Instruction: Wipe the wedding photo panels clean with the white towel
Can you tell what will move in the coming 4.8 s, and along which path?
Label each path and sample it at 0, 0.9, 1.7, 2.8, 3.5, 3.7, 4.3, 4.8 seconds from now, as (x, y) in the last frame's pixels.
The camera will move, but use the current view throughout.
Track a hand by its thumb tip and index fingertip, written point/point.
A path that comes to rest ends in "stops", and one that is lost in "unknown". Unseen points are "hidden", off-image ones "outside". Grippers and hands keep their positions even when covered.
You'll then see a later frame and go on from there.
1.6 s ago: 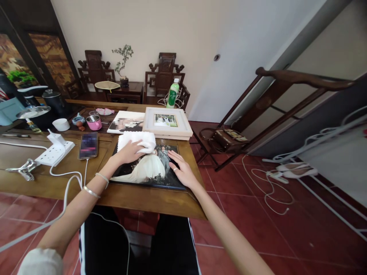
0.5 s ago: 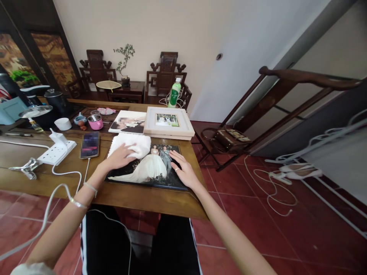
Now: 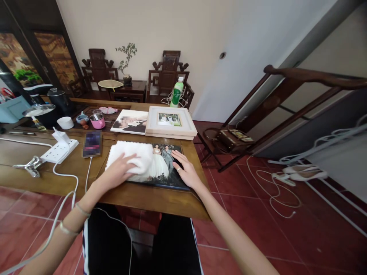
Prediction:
white towel: (130, 159) (121, 164) (138, 175) (149, 154) (151, 174) (154, 158) (146, 176) (167, 145)
left hand: (131, 172)/(139, 172) (122, 178)/(127, 180) (137, 189)/(151, 187) (155, 169)/(163, 166) (159, 190)/(165, 187) (160, 174)/(167, 173) (156, 191)/(163, 191) (181, 152)/(179, 154)

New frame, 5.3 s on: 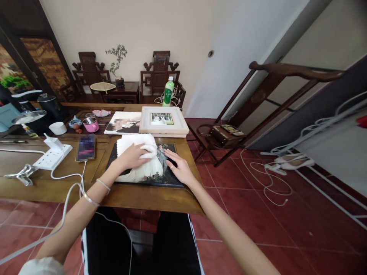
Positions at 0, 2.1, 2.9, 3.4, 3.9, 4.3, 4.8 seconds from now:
white towel: (137, 147) hidden (141, 147) (145, 182) (136, 144) (135, 178) (126, 147)

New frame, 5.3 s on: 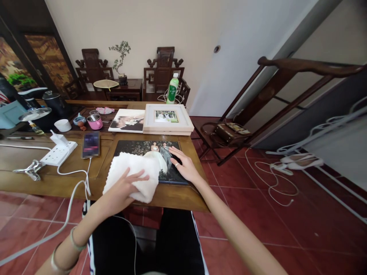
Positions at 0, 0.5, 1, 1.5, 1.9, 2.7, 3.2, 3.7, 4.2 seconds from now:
white towel: (132, 176) (130, 143) (131, 176) (128, 140) (115, 165) (123, 139) (139, 161) (145, 169) (149, 145)
left hand: (132, 192)/(147, 194) (137, 153)/(143, 153) (130, 191)/(145, 194) (136, 148)/(141, 147) (116, 180)/(122, 184) (132, 146)/(135, 146) (146, 175)/(152, 177) (146, 185)/(158, 188) (155, 155)/(163, 153)

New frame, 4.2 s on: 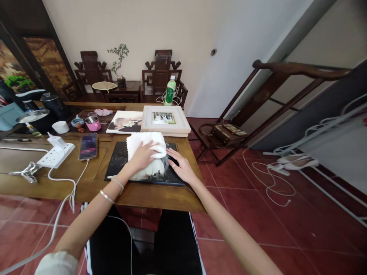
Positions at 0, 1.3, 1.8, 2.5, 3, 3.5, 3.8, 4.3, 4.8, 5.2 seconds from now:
white towel: (146, 147) hidden (161, 143) (151, 175) (146, 144) (147, 175) (145, 144) (149, 185) (144, 147) (147, 180)

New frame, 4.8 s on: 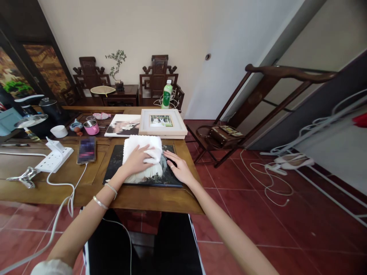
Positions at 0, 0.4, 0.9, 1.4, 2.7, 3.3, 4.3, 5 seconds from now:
white towel: (142, 150) (145, 183) (141, 150) (138, 177) (138, 164) (138, 176) (130, 185) (125, 154)
left hand: (152, 164)/(155, 160) (152, 203)/(157, 206) (149, 161)/(152, 159) (135, 193)/(147, 196) (133, 180)/(148, 179) (135, 194)/(148, 194) (124, 207)/(140, 205) (126, 167)/(138, 162)

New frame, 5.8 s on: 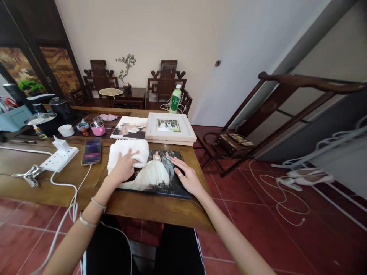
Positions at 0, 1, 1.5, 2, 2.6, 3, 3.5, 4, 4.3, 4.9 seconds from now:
white towel: (128, 154) (127, 152) (121, 184) (120, 179) (119, 175) (125, 156) (139, 167) (145, 181) (148, 165) (152, 190)
left hand: (128, 169)/(142, 164) (126, 165)/(138, 162) (113, 208)/(128, 210) unknown

